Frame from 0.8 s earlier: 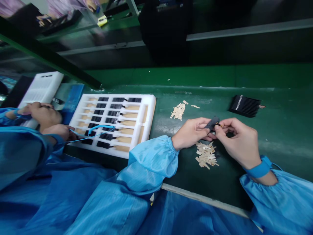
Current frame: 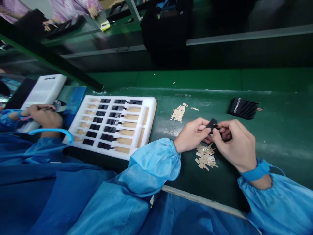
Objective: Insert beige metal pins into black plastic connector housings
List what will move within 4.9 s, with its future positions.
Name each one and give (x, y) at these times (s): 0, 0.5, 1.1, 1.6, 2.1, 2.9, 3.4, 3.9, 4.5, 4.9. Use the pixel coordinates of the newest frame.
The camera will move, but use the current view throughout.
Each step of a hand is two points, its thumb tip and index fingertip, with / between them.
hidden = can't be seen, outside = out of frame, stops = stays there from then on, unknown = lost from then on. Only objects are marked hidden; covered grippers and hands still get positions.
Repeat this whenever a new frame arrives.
flat black plastic housing: (211, 125) (212, 126) (213, 127) (216, 128) (215, 127) (216, 130) (216, 131) (214, 130) (216, 132) (213, 130)
left hand: (215, 129)/(212, 128) (213, 131)/(210, 129) (214, 134)/(211, 131) (212, 133)/(214, 129) (214, 132)/(213, 130) (223, 134)/(212, 129) (218, 132)/(215, 129) (216, 130)/(214, 129) (216, 133)/(216, 130) (215, 129)/(214, 128)
right hand: (216, 131)/(219, 128) (219, 128)/(218, 127) (220, 130)/(221, 133) (219, 130)/(221, 132) (226, 126)/(230, 119) (219, 127)/(223, 128) (221, 131)/(222, 128) (228, 125)/(230, 125) (225, 126)/(229, 129) (223, 123)/(217, 122)

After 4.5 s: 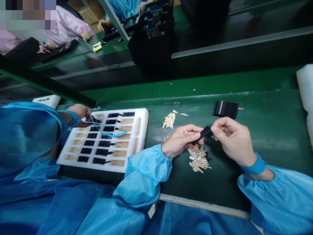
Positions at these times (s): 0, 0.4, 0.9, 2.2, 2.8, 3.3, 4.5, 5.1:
flat black plastic housing: (202, 134) (199, 134) (201, 138) (196, 129) (208, 91) stops
flat black plastic housing: hidden hidden hidden hidden hidden (196, 123) (195, 128) (196, 131)
left hand: (202, 135)/(204, 133) (201, 132)/(202, 131) (202, 138)/(203, 138) (194, 122)/(196, 124) (191, 121)/(196, 122) (193, 123)/(193, 124) (199, 132)/(196, 131) (197, 133)/(200, 132)
right hand: (210, 127)/(214, 130) (208, 125)/(204, 124) (211, 128)/(204, 132) (210, 123)/(213, 123) (230, 114)/(230, 112) (203, 135)/(203, 133) (201, 131)/(204, 131) (199, 132)/(200, 132)

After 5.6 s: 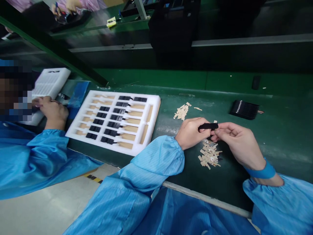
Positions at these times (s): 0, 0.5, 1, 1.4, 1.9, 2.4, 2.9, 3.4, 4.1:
flat black plastic housing: (208, 126) (210, 127) (206, 123) (197, 113) (207, 123) (209, 127) (193, 111) (196, 110) (214, 127)
small beige pin strip: (216, 123) (215, 125) (214, 128) (217, 127) (214, 129) (215, 132) hidden hidden hidden
left hand: (207, 129)/(209, 130) (211, 129)/(213, 128) (201, 126)/(203, 127) (196, 117)/(199, 115) (209, 127)/(210, 127) (210, 130)/(211, 131) (199, 112)/(197, 113) (205, 114)/(203, 116) (215, 131)/(213, 123)
right hand: (214, 130)/(214, 130) (213, 131)/(216, 131) (216, 131)/(216, 130) (219, 129)/(218, 129) (218, 129)/(217, 131) (218, 130)/(217, 132) (218, 127)/(215, 129) (240, 115)/(231, 121) (217, 129)/(220, 133)

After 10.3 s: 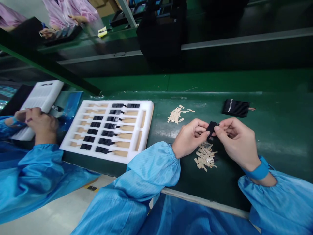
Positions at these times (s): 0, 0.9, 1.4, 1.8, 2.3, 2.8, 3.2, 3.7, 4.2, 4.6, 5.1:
flat black plastic housing: (211, 129) (211, 130) (214, 131) (215, 131) (213, 130) (216, 138) (215, 135) (210, 134) (211, 131) (212, 97) (203, 86)
left hand: (213, 133)/(209, 129) (212, 132)/(211, 127) (211, 130)/(211, 126) (212, 131)/(213, 126) (210, 129)/(212, 126) (211, 135)/(213, 132) (212, 132)/(212, 129) (212, 132)/(213, 128) (211, 130)/(212, 125) (206, 101)/(206, 93) (212, 103)/(211, 92)
right hand: (214, 127)/(219, 129) (213, 131)/(216, 130) (223, 124)/(226, 126) (222, 124)/(224, 127) (222, 120)/(222, 122) (223, 127)/(217, 131) (223, 125)/(213, 124) (222, 127)/(214, 122) (222, 121)/(214, 120) (235, 114)/(237, 109) (238, 115)/(237, 115)

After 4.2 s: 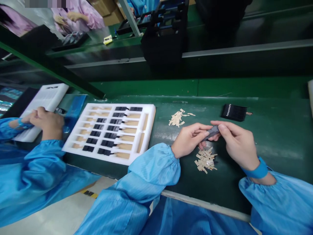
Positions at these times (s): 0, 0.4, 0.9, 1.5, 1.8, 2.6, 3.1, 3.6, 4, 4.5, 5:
flat black plastic housing: (210, 133) (211, 102) (203, 91) (207, 95) stops
flat black plastic housing: hidden hidden hidden (211, 128) (203, 117) (203, 120) (201, 120) (204, 130) (206, 137) (204, 129) (188, 117)
small beige pin strip: hidden hidden hidden hidden hidden (206, 145) (206, 145) (210, 136) (212, 128) (212, 129) (214, 125)
left hand: (210, 133)/(211, 128) (205, 105)/(206, 97) (211, 108)/(210, 97) (210, 131)/(212, 124) (202, 122)/(202, 122) (202, 124)/(205, 121) (201, 124)/(202, 123) (210, 136)/(201, 137) (214, 144)/(205, 145) (207, 132)/(209, 130) (190, 120)/(188, 123)
right hand: (220, 124)/(213, 123) (232, 118)/(235, 113) (236, 119)/(235, 119) (220, 126)/(219, 125) (210, 134)/(212, 133) (207, 143)/(208, 144) (209, 142)/(209, 143) (213, 136)/(215, 136) (215, 128)/(216, 126) (210, 130)/(210, 131) (215, 127)/(215, 128)

